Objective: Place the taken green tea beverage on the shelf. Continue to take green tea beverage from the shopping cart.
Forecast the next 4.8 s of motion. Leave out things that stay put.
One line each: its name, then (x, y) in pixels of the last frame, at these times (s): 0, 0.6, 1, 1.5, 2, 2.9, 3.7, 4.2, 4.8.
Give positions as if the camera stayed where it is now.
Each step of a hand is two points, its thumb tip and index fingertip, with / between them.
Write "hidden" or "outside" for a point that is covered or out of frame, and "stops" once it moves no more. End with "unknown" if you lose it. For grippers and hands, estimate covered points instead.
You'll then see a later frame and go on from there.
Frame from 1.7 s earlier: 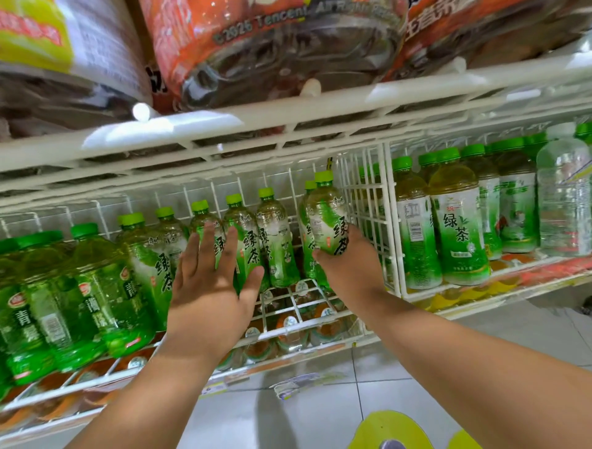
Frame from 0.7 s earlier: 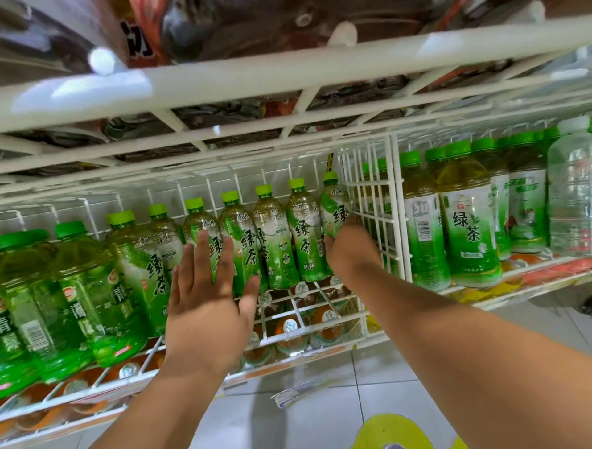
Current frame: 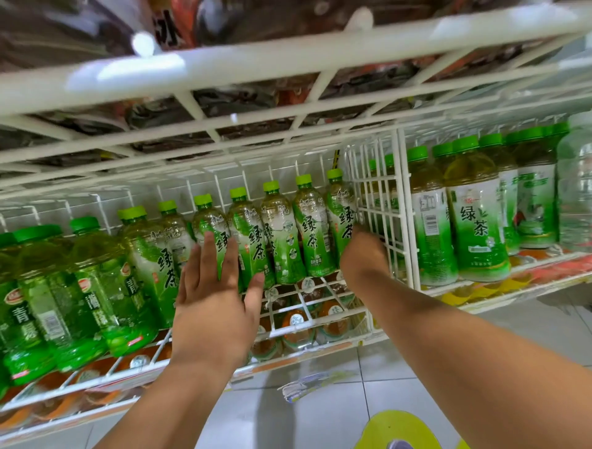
green tea bottle: (343, 217) (349, 204) (349, 204) (349, 204) hidden hidden hidden hidden hidden
left hand: (259, 274)/(230, 234) (253, 288)/(229, 243) (275, 282)/(241, 225) outside/(285, 261) unknown
right hand: (354, 244)/(352, 240) (329, 262)/(334, 221) (322, 266)/(325, 216) (486, 338)/(438, 189) unknown

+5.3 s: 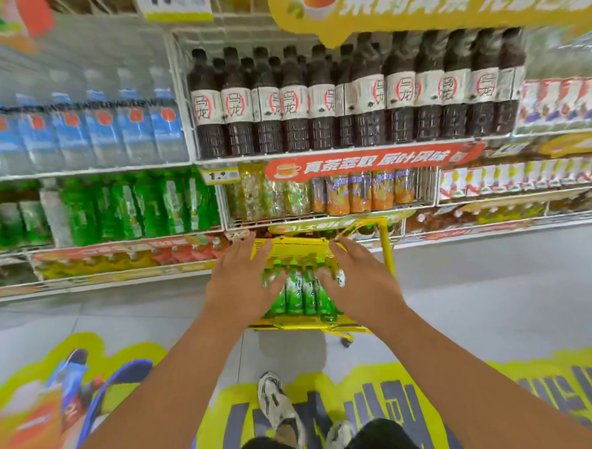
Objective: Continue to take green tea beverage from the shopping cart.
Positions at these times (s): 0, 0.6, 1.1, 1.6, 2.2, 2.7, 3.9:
green tea bottle: hidden hidden (263, 275) (258, 282) (260, 282) (268, 261) (181, 133)
green tea bottle: hidden (321, 282) (321, 282) (320, 281) (321, 282) (328, 259) (356, 69)
left hand: (284, 271)/(266, 235) (283, 288)/(272, 267) (276, 294)/(267, 274) (267, 299)/(251, 282) (267, 293)/(251, 284) (277, 269)/(257, 254) (203, 138)/(120, 101)
right hand: (319, 267)/(332, 238) (315, 281)/(321, 264) (316, 288)/(319, 269) (315, 291)/(331, 270) (314, 293)/(328, 283) (320, 269)/(332, 258) (308, 116)/(318, 90)

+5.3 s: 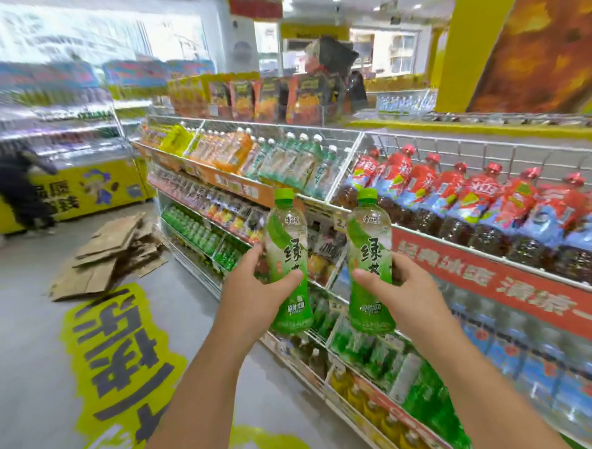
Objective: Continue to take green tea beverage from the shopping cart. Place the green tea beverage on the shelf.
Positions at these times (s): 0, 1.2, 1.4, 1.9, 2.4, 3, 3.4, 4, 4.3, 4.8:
green tea bottle: (288, 261) (201, 189) (209, 188) (210, 193) (231, 238) (259, 280) (276, 279) (287, 282) stops
green tea bottle: (370, 262) (246, 201) (240, 198) (234, 211) (243, 256) (268, 292) (285, 287) (298, 293) stops
left hand: (300, 268)/(266, 240) (224, 205)/(219, 190) (230, 206)/(224, 194) (231, 215)/(236, 204) (242, 265)/(246, 255) (269, 300)/(268, 289) (286, 292)/(284, 287) (295, 297)/(292, 287) (295, 299)/(291, 288) (289, 299)/(291, 290)
right hand: (352, 270)/(358, 258) (246, 208)/(278, 204) (242, 207)/(267, 201) (238, 222)/(265, 225) (243, 274)/(253, 272) (269, 305)/(275, 305) (285, 292)/(298, 298) (297, 296)/(312, 303) (297, 298)/(305, 302) (296, 301)/(307, 300)

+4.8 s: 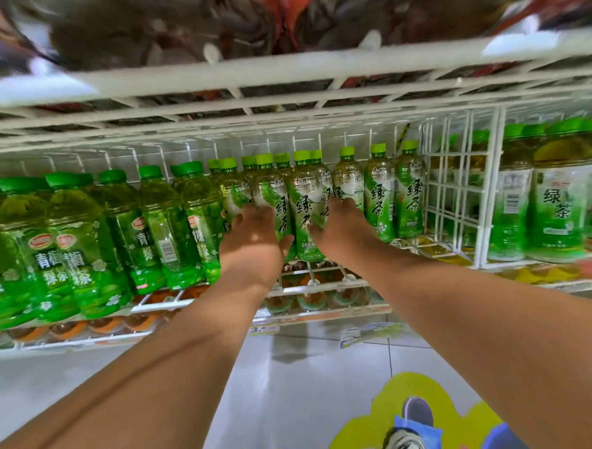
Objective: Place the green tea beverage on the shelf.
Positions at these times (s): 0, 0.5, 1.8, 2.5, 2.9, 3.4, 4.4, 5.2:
left hand: (289, 235)/(267, 213) (282, 260)/(262, 206) unknown
right hand: (311, 226)/(327, 203) (312, 254)/(325, 197) unknown

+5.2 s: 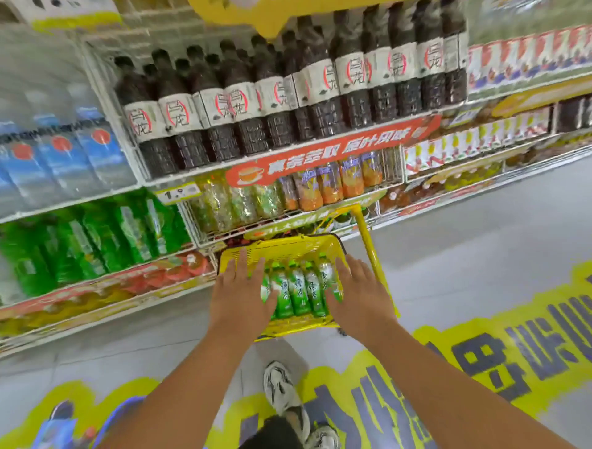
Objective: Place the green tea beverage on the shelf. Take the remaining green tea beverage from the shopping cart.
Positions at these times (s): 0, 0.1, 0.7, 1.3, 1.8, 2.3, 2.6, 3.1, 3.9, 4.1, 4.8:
green tea bottle: (265, 289) (265, 289) (265, 289) (262, 289) (260, 291) (261, 286) (264, 280) (274, 228) outside outside hidden
green tea bottle: (329, 280) (329, 280) (329, 280) (326, 272) (327, 275) (325, 279) (330, 277) (364, 219) outside outside hidden
left hand: (276, 285)/(260, 252) (277, 283)/(262, 254) (276, 295)/(262, 279) (273, 295)/(253, 285) (272, 295)/(258, 300) (270, 290)/(261, 293) (275, 282)/(263, 287) (290, 230)/(272, 229) outside outside unknown
right hand: (326, 284)/(339, 252) (321, 278)/(332, 250) (318, 282)/(325, 264) (318, 283)/(331, 267) (328, 287)/(333, 269) (318, 280)/(324, 275) (327, 274)/(328, 270) (360, 220)/(366, 206) outside outside unknown

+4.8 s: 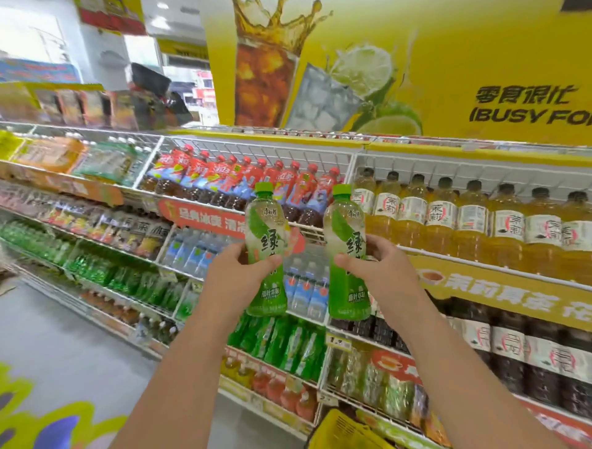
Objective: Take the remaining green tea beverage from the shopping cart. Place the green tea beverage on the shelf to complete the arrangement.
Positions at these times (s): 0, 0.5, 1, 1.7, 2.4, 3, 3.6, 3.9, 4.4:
green tea bottle: (266, 250) (43, 241) (2, 218) (15, 191) (55, 193) (83, 233) (105, 273) (124, 281) (142, 285)
green tea bottle: (346, 252) (145, 237) (76, 212) (59, 188) (78, 192) (97, 238) (113, 280) (130, 293) (153, 291)
left hand: (272, 253)/(263, 249) (59, 246)/(46, 246) (8, 220)/(10, 221) (18, 192)/(19, 192) (59, 196)/(55, 194) (80, 238)/(84, 234) (100, 280)/(105, 273) (121, 286)/(123, 282) (143, 288)/(141, 287)
right hand: (330, 255)/(343, 238) (128, 242)/(149, 230) (53, 210)/(85, 203) (42, 184)/(75, 180) (73, 194)/(84, 186) (88, 240)/(104, 236) (105, 284)/(119, 278) (123, 296)/(134, 291) (148, 290)/(158, 288)

